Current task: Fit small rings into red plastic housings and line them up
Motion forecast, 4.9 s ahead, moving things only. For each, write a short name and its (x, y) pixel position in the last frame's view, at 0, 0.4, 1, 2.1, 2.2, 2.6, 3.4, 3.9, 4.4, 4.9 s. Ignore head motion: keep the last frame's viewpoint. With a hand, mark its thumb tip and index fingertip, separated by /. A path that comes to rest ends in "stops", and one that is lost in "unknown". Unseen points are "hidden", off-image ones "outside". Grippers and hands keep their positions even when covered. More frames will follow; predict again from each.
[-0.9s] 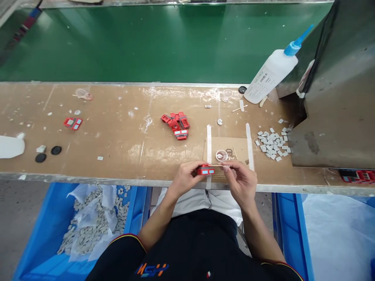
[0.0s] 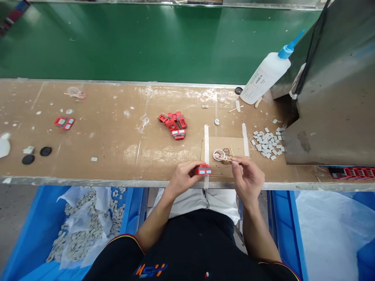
red plastic housing: (203, 170) (203, 170) (203, 170) (204, 181) (205, 181) (202, 180) (214, 210) (199, 215) (224, 215) (268, 218)
left hand: (204, 173)/(207, 166) (204, 173)/(206, 165) (204, 174)/(206, 165) (204, 183)/(206, 176) (204, 182)/(206, 177) (202, 181)/(205, 178) (209, 210)/(210, 214) (207, 224)/(208, 209) (227, 221)/(234, 210) (270, 232)/(272, 217)
right hand: (231, 162)/(228, 161) (248, 155)/(246, 147) (266, 147)/(260, 148) (211, 176)/(207, 177) (210, 175)/(207, 179) (209, 182)/(204, 182) (211, 214)/(209, 205) (209, 224)/(205, 223) (235, 224)/(235, 230) (279, 229)/(273, 232)

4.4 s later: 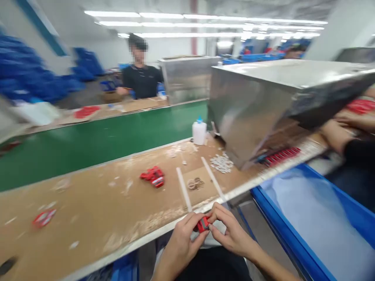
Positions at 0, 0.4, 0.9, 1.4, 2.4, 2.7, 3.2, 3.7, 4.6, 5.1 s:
red plastic housing: (203, 224) (229, 208) (274, 173) hidden hidden hidden hidden hidden hidden hidden
red plastic housing: (158, 181) (158, 181) (158, 181) (158, 181) (165, 204) (167, 205) (183, 202) stops
thin glue applicator stick: hidden hidden hidden hidden (189, 182) (188, 182) (194, 180) (188, 191) (186, 193) (193, 182)
left hand: (207, 230)/(210, 218) (233, 218)/(233, 207) (197, 203)/(198, 197) (157, 198)/(156, 194) (169, 208)/(171, 201) (173, 205)/(174, 199) (186, 205)/(186, 197) stops
right hand: (211, 225)/(212, 230) (234, 210)/(235, 216) (276, 176)/(275, 179) unknown

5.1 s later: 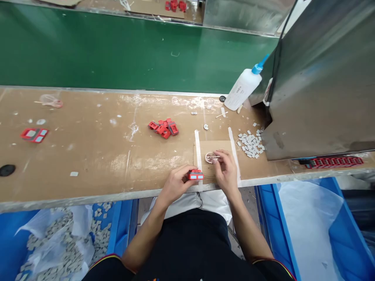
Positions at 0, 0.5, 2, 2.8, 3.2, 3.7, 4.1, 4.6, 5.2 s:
red plastic housing: (196, 176) (197, 176) (194, 184) (197, 181) (198, 178) (194, 181) (194, 183) (194, 185) (198, 179)
left hand: (198, 179)/(199, 171) (199, 179)/(199, 173) (198, 187)/(198, 182) (194, 182)/(196, 184) (200, 187)/(200, 173) (200, 190)/(200, 177) (200, 192)/(200, 178) (197, 191)/(200, 180) (193, 183)/(196, 182)
right hand: (218, 158)/(215, 154) (239, 144)/(234, 144) (201, 186)/(195, 186) (197, 185)/(195, 178) (204, 181)/(202, 174) (201, 181)/(199, 183) (201, 182)/(199, 186) (198, 186)/(199, 188) (198, 184)/(195, 174)

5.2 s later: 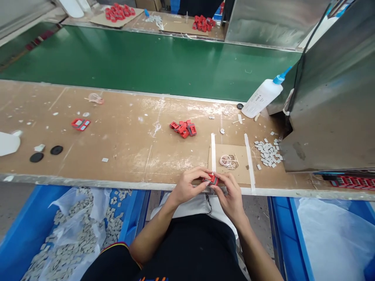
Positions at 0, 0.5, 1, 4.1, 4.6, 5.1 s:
red plastic housing: hidden hidden hidden (196, 159) (210, 176) (212, 175)
left hand: (207, 183)/(211, 182) (210, 183)/(212, 184) (210, 186)/(213, 177) (202, 162)/(198, 155) (214, 182)/(215, 174) (213, 182)/(215, 173)
right hand: (212, 184)/(211, 174) (215, 185)/(212, 178) (216, 183)/(212, 182) (284, 188)/(280, 184) (234, 161)/(230, 161) (232, 159)/(226, 161)

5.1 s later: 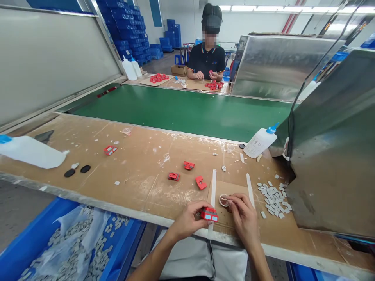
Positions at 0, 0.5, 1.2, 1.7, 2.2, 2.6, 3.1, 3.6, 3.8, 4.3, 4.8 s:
red plastic housing: (210, 215) (210, 213) (211, 214) (210, 214) (211, 215) (211, 221) (210, 228) (210, 228) (209, 226) (215, 221) (216, 223)
thin glue applicator stick: (227, 199) (232, 207) (221, 212) (234, 202) hidden hidden hidden hidden hidden hidden hidden
small grey plastic piece: (263, 215) (263, 215) (263, 215) (264, 214) (264, 214) (248, 220) (215, 223) hidden hidden hidden hidden
left hand: (210, 224)/(213, 213) (208, 218)/(214, 212) (209, 218)/(215, 212) (208, 218)/(214, 212) (210, 218)/(213, 212) (210, 223)/(216, 209) (210, 228)/(215, 221) (210, 229)/(215, 224) (210, 229)/(214, 224) (215, 234)/(215, 224) (213, 226)/(213, 222)
right hand: (230, 200)/(224, 201) (239, 208)/(234, 206) (223, 212)/(217, 213) (240, 203)/(236, 202) (266, 211)/(262, 209) (248, 220)/(246, 221) (218, 222)/(217, 226) (217, 226)/(213, 229) (217, 230)/(211, 228) (217, 226)/(216, 216) (214, 227)/(213, 218)

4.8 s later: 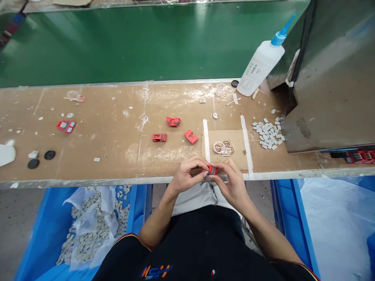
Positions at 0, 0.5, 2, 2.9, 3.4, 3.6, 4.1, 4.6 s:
red plastic housing: (192, 137) (192, 137) (188, 145) (198, 161) (198, 162) (199, 159) stops
thin glue applicator stick: hidden hidden hidden (217, 148) (223, 148) (227, 144) (211, 156) (207, 157)
left hand: (209, 173)/(209, 170) (209, 174)/(211, 166) (192, 150)/(189, 142) (202, 165)/(205, 148) (204, 164)/(199, 160) (203, 164)/(202, 156) (202, 165)/(206, 158) (203, 164)/(206, 158)
right hand: (211, 173)/(209, 166) (213, 171)/(212, 174) (298, 175)/(292, 172) (220, 148)/(214, 150) (227, 146)/(222, 148) (235, 143)/(228, 145) (218, 156)/(212, 157) (211, 158)/(203, 159)

